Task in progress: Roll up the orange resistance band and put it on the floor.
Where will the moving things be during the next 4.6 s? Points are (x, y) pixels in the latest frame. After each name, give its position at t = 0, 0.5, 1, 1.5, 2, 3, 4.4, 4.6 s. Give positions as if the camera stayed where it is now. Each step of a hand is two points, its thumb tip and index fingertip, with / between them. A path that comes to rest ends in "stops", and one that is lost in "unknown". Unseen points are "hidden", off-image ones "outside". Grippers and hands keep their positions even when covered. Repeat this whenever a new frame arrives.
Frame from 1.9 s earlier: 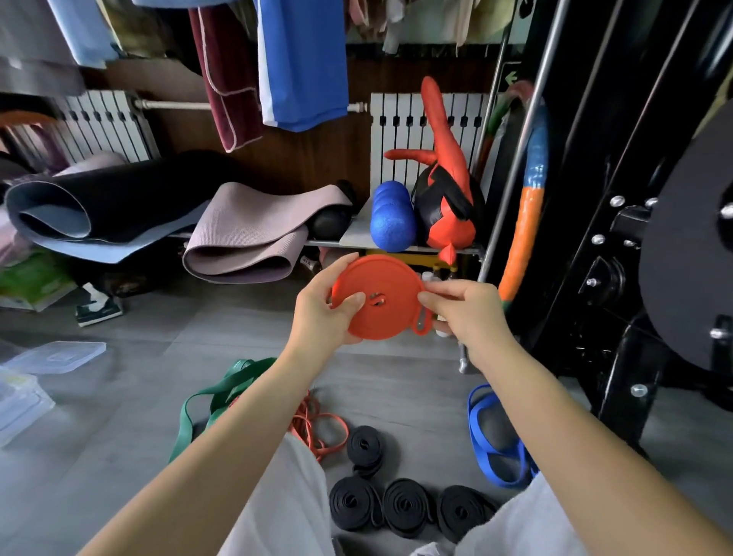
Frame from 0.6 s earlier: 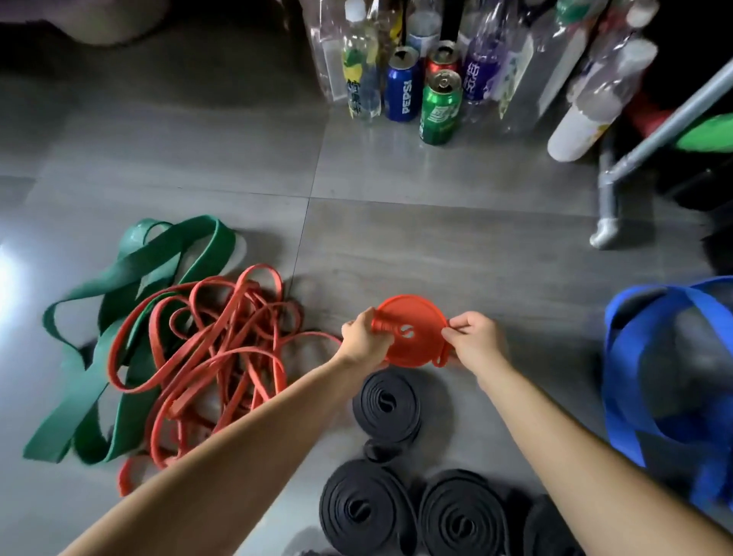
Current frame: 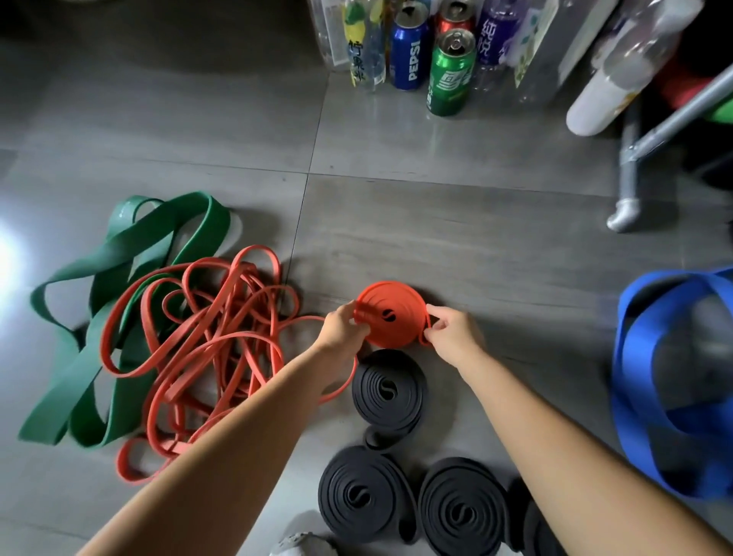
orange resistance band: (213, 347) (213, 347) (202, 368) hidden hidden hidden hidden hidden
left hand: (359, 331)/(372, 315) (326, 364)/(326, 355) (207, 336)/(205, 343) unknown
right hand: (426, 332)/(421, 305) (452, 333)/(459, 314) (364, 348)/(359, 322) unknown

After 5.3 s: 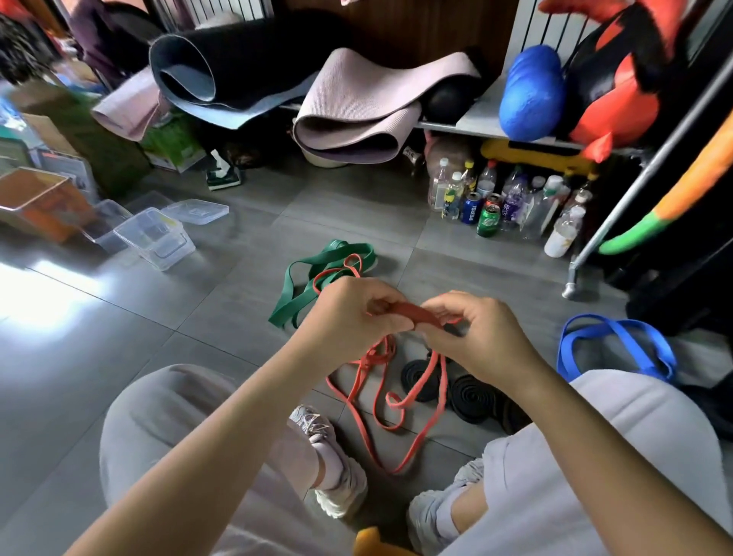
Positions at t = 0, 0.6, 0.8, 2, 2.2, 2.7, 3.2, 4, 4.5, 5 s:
orange resistance band: (412, 314) (407, 315) (413, 311) (417, 320) (415, 321) (420, 332) (426, 329) (436, 309) (435, 306) (436, 317)
left hand: (405, 318)/(409, 306) (405, 331)/(411, 319) (407, 326)/(413, 311) (412, 329)/(415, 316) (418, 334)/(418, 324) (414, 328)/(420, 319) (417, 333)/(422, 325) (436, 331)/(433, 314) (429, 305)/(429, 295) (428, 319)/(438, 304)
right hand: (418, 327)/(410, 319) (419, 326)/(414, 315) (423, 322)/(420, 315) (423, 339)/(419, 323) (422, 337)/(416, 320) (428, 338)/(419, 325) (424, 336)/(421, 329) (435, 330)/(435, 325) (434, 331)/(437, 321) (443, 330)/(434, 318)

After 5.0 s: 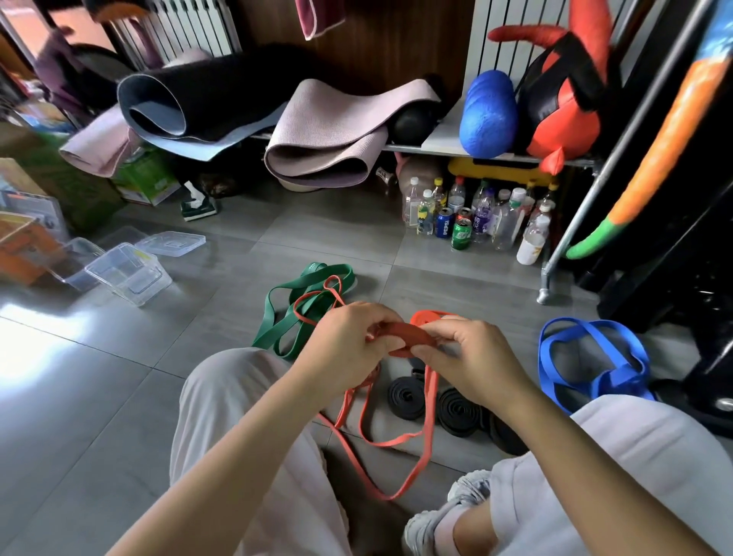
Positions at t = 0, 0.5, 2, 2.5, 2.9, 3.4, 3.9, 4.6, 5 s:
orange resistance band: (404, 336) (412, 309) (417, 287) (420, 291) (420, 288) (412, 169) (408, 212) (413, 258) (404, 228)
left hand: (397, 339)/(405, 323) (404, 314)/(413, 303) (399, 286)/(421, 249) (408, 297)/(402, 271) (403, 281)/(430, 252) (398, 177)/(399, 125) (394, 210)/(420, 168) (398, 251)/(431, 196) (394, 218)/(413, 183)
right hand: (412, 348)/(403, 337) (419, 321)/(421, 308) (424, 298)/(427, 277) (425, 302)/(427, 286) (425, 294)/(427, 275) (433, 184)/(440, 161) (426, 218)/(426, 195) (419, 266)/(416, 255) (407, 276)/(409, 266)

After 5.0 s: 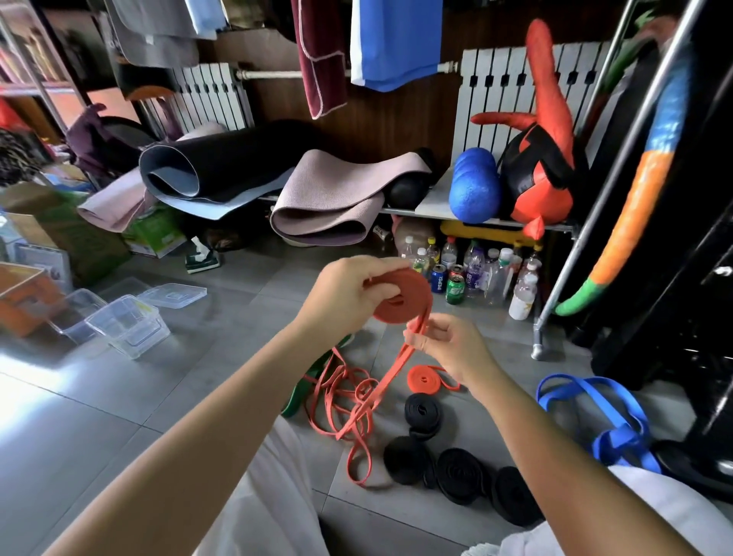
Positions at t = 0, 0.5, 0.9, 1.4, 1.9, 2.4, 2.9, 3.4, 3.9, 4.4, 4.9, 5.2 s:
orange resistance band: (401, 296) (350, 216) (341, 240) (374, 327) (362, 393) (367, 453) (366, 455) (359, 432) (355, 430) (353, 428) (340, 376) (319, 304)
orange resistance band: (344, 401) (344, 401) (344, 401) (344, 401) (344, 401) (344, 401) (344, 401) (346, 320) (334, 322) (339, 320) (353, 357) (353, 357)
left hand: (392, 288)/(409, 257) (343, 207)/(344, 170) (332, 234)/(331, 200) (366, 321)/(373, 291) (351, 389)/(362, 367) (361, 436)/(373, 424) (355, 438)/(365, 420) (353, 433)/(361, 416) (348, 427)/(357, 412) (349, 422)/(358, 409) (331, 372)/(332, 347) (309, 298)/(306, 277)
right hand: (404, 338)/(405, 330) (397, 178)/(387, 184) (392, 228)/(386, 237) (391, 373)/(393, 368) (405, 402)/(409, 413) (388, 432)/(385, 434) (392, 443)/(390, 447) (400, 410)/(389, 415) (390, 393)/(383, 394) (368, 335)/(368, 336) (353, 414)/(356, 408) (395, 352)/(392, 357)

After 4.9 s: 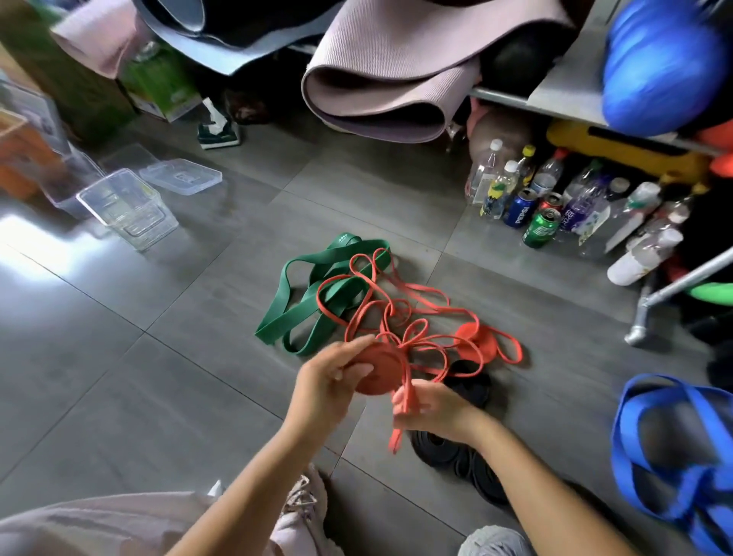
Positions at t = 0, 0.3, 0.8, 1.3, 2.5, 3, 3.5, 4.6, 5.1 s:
orange resistance band: (379, 368) (363, 262) (374, 203) (379, 227) (496, 498) (544, 514) (569, 552) outside outside
left hand: (366, 366)/(374, 331) (347, 262)/(347, 223) (354, 200)/(360, 115) (357, 228)/(357, 141) (462, 455)/(549, 477) (520, 481)/(584, 502) (554, 537)/(664, 513) (561, 497)/(683, 473) (571, 532)/(665, 515)
right hand: (389, 419)/(395, 411) (468, 344)/(463, 354) outside/(648, 6) (538, 238)/(533, 257) (508, 505)/(529, 492) (552, 517)/(562, 500) (565, 530)/(565, 522) outside (621, 538)/outside

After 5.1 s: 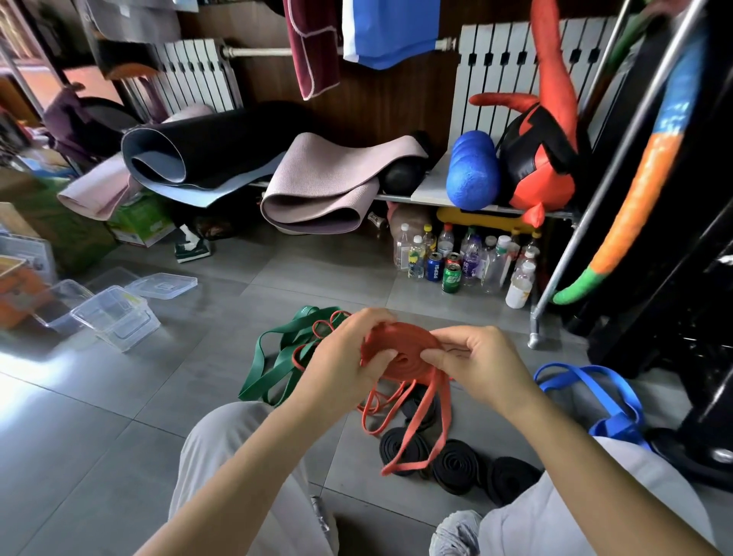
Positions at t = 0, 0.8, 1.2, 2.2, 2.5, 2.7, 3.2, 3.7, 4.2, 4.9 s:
orange resistance band: (402, 352) (400, 339) (403, 343) (396, 326) (401, 330) (407, 351) (395, 302) (403, 326) (407, 344) (343, 277)
left hand: (391, 349)/(405, 320) (390, 341)/(394, 303) (389, 329)/(420, 301) (384, 315)/(402, 282) (387, 321)/(392, 289) (399, 338)/(413, 299) (383, 298)/(392, 250) (398, 319)/(404, 279) (407, 330)/(432, 298) (334, 264)/(343, 220)
right hand: (416, 354)/(412, 342) (422, 345)/(419, 331) (407, 339)/(405, 317) (414, 335)/(411, 312) (424, 335)/(427, 318) (421, 348)/(420, 332) (424, 348)/(422, 332) (424, 320)/(425, 302) (421, 333)/(419, 313) (455, 453)/(445, 435)

